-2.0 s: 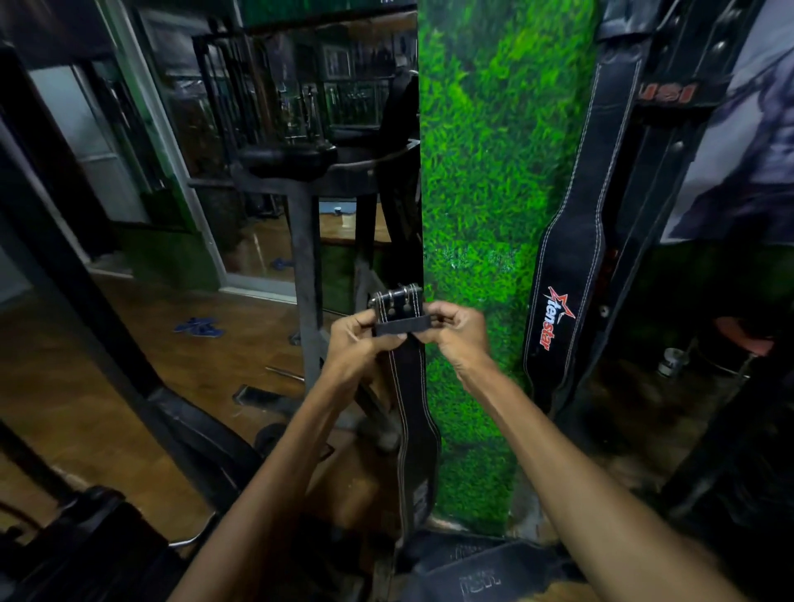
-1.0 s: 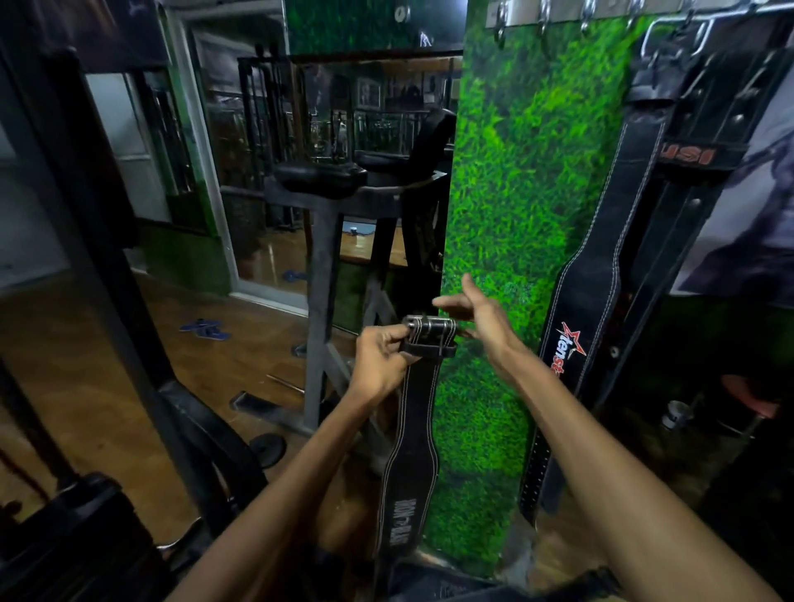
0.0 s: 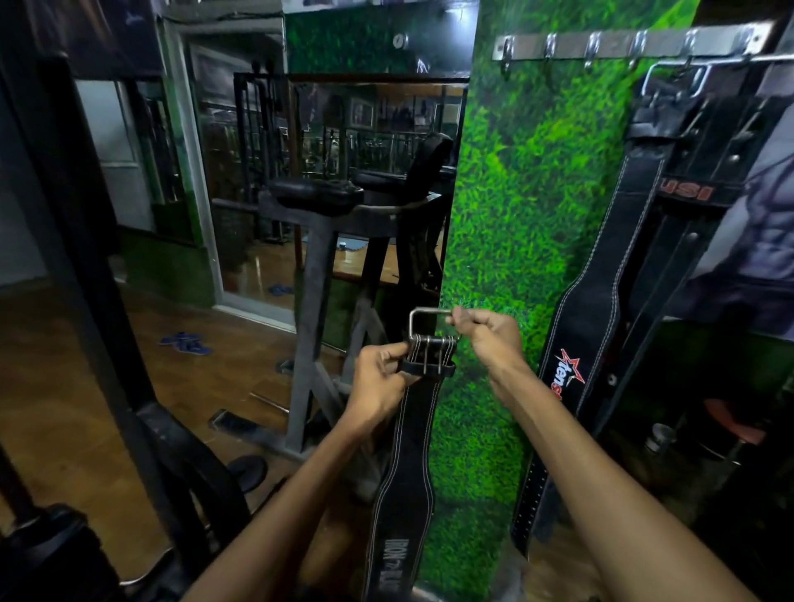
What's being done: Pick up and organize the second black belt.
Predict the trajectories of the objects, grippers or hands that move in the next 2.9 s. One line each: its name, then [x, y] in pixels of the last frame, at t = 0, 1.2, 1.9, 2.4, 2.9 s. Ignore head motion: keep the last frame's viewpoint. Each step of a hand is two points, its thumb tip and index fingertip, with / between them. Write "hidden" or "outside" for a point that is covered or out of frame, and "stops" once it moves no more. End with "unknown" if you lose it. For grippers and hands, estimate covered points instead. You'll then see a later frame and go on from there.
black Iron Blast weightlifting belt: [402, 515] [502, 365] [551, 309] [550, 304] [541, 330]
left hand: [416, 380]/[426, 357] [548, 103]/[540, 113] [611, 41]/[589, 58] [609, 64]/[599, 71] [607, 94]/[600, 103]
right hand: [449, 309]/[445, 322] [589, 84]/[580, 118] [610, 138]/[605, 144] [613, 153]/[611, 156] [616, 157]/[608, 163]

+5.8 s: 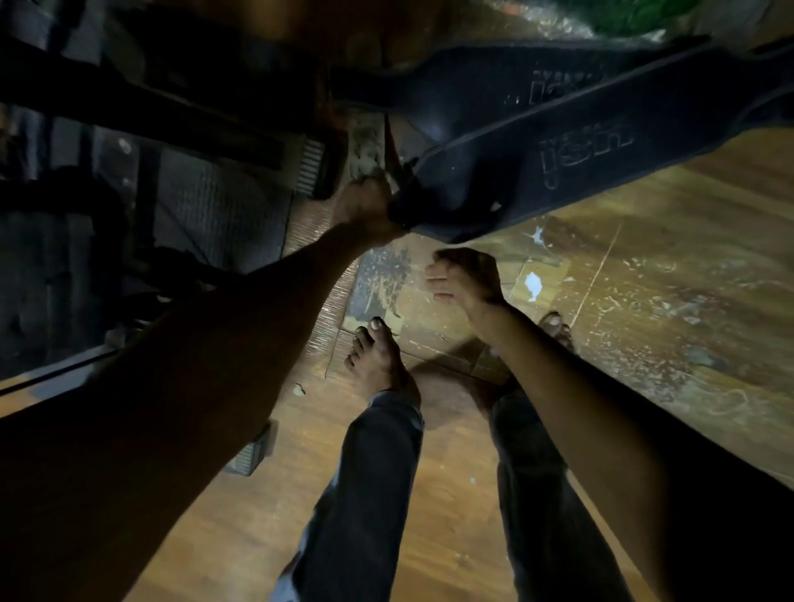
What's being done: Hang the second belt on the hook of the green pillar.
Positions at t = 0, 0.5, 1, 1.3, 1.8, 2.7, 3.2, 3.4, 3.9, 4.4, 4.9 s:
right hand: [435, 261]/[429, 263] [514, 311]/[478, 331] unknown

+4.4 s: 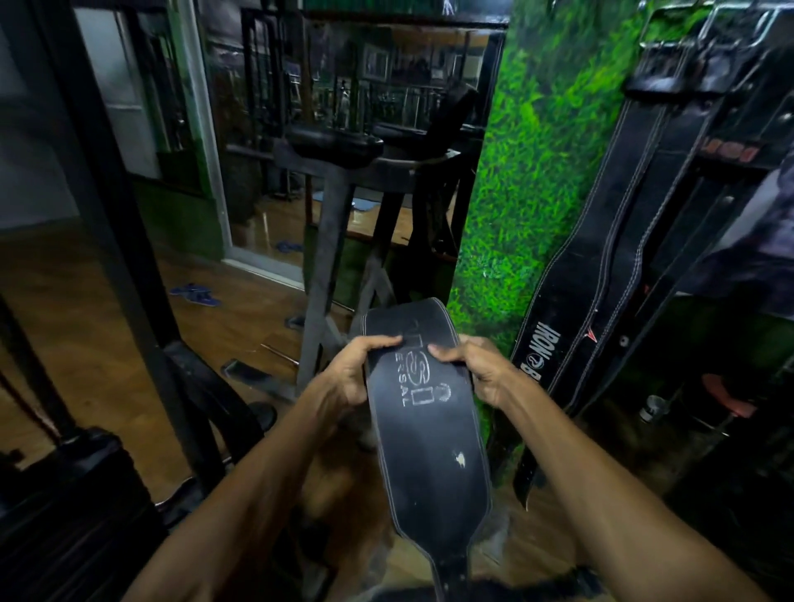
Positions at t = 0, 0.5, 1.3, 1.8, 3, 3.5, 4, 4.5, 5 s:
black USI weightlifting belt: [419, 391] [423, 399] [431, 431] [425, 449] [416, 477] [406, 458] [423, 464] [430, 455] [434, 439]
left hand: [407, 349]/[413, 353] [413, 376]/[424, 373] [423, 339]/[431, 353] [426, 338]/[427, 339] [440, 326]/[440, 330] [437, 283]/[427, 270] [437, 295]/[426, 286] [458, 301]/[447, 292] [464, 298]/[451, 289]
right hand: [427, 359]/[429, 351] [435, 331]/[438, 331] [445, 334]/[444, 324] [438, 328]/[440, 358] [469, 254]/[458, 266] [452, 278]/[460, 262] [476, 256]/[469, 271] [557, 219]/[499, 250] [539, 197]/[486, 235]

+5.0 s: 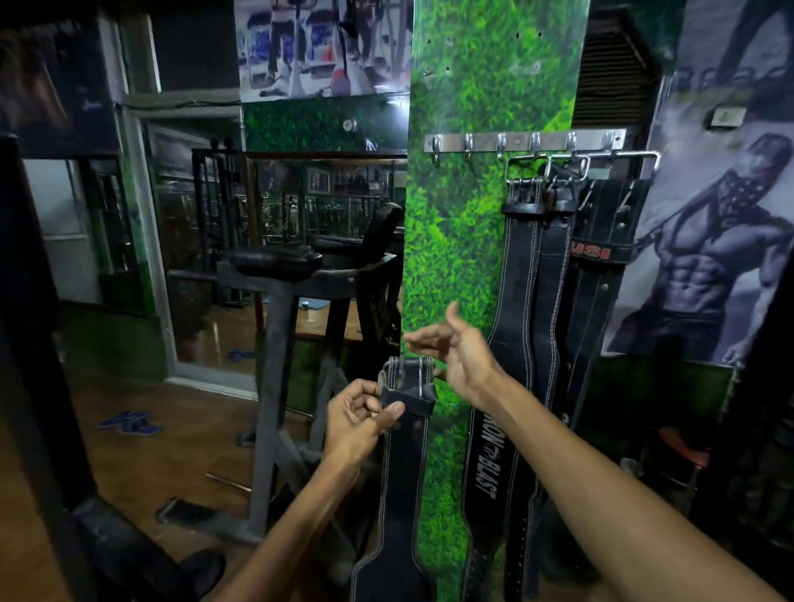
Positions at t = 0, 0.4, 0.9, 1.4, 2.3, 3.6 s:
black USI weightlifting belt: [391, 573] [387, 576] [398, 552] [413, 425] [456, 331] [446, 403]
left hand: [399, 407]/[386, 399] [405, 405]/[393, 398] [390, 327]/[388, 326] [424, 216]/[420, 224] [454, 155]/[448, 156] [400, 443]/[395, 433]
right hand: [448, 307]/[408, 346] [420, 344]/[419, 355] [414, 321]/[413, 319] [449, 229]/[452, 225] [476, 158]/[488, 159] [413, 433]/[422, 437]

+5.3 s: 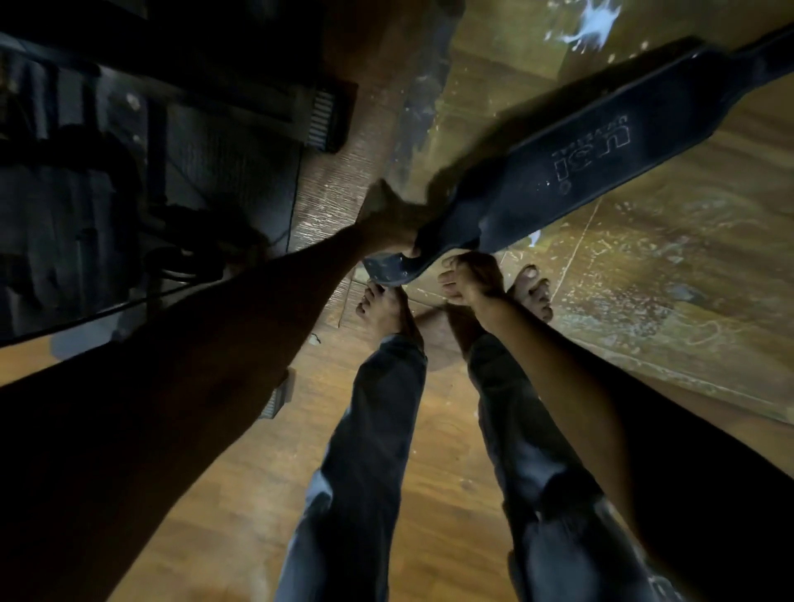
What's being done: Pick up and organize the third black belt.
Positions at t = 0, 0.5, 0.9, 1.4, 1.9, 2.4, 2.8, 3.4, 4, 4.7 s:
right hand: [452, 266]/[443, 273] [582, 302]/[528, 314] unknown

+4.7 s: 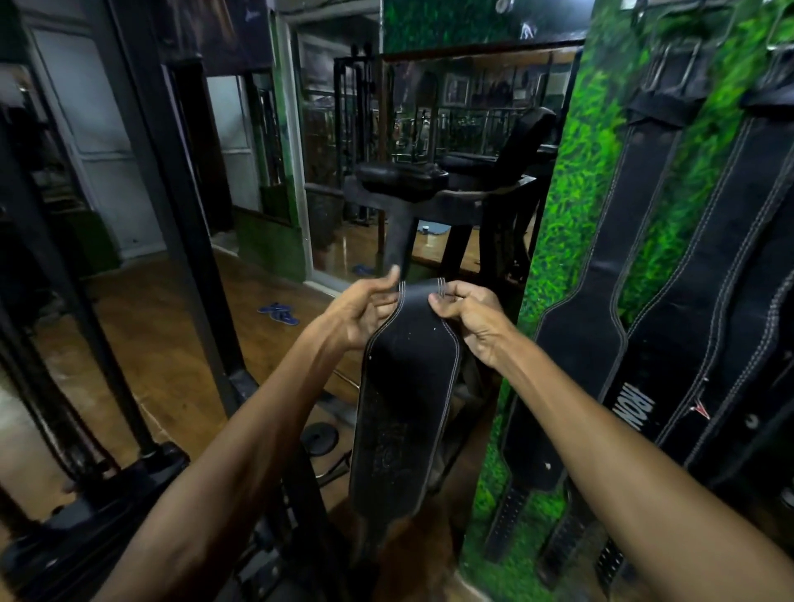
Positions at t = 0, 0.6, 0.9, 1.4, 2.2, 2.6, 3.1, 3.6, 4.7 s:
black USI weightlifting belt: [403, 416] [431, 447] [416, 459] [392, 471] [379, 476] [383, 462] [387, 457] [426, 435] [539, 306]
left hand: [406, 269]/[409, 295] [419, 296]/[415, 288] [419, 300]/[418, 295] [415, 273]/[405, 269] [419, 276]/[406, 269] [424, 276]/[407, 275] [422, 286]/[413, 278] [448, 183]/[451, 174] [616, 14]/[603, 5]
right hand: [427, 307]/[428, 299] [440, 305]/[434, 288] [441, 298]/[436, 283] [420, 306]/[422, 296] [455, 172]/[435, 198] [423, 180]/[408, 224] [442, 213]/[445, 222] [479, 174]/[486, 181] outside

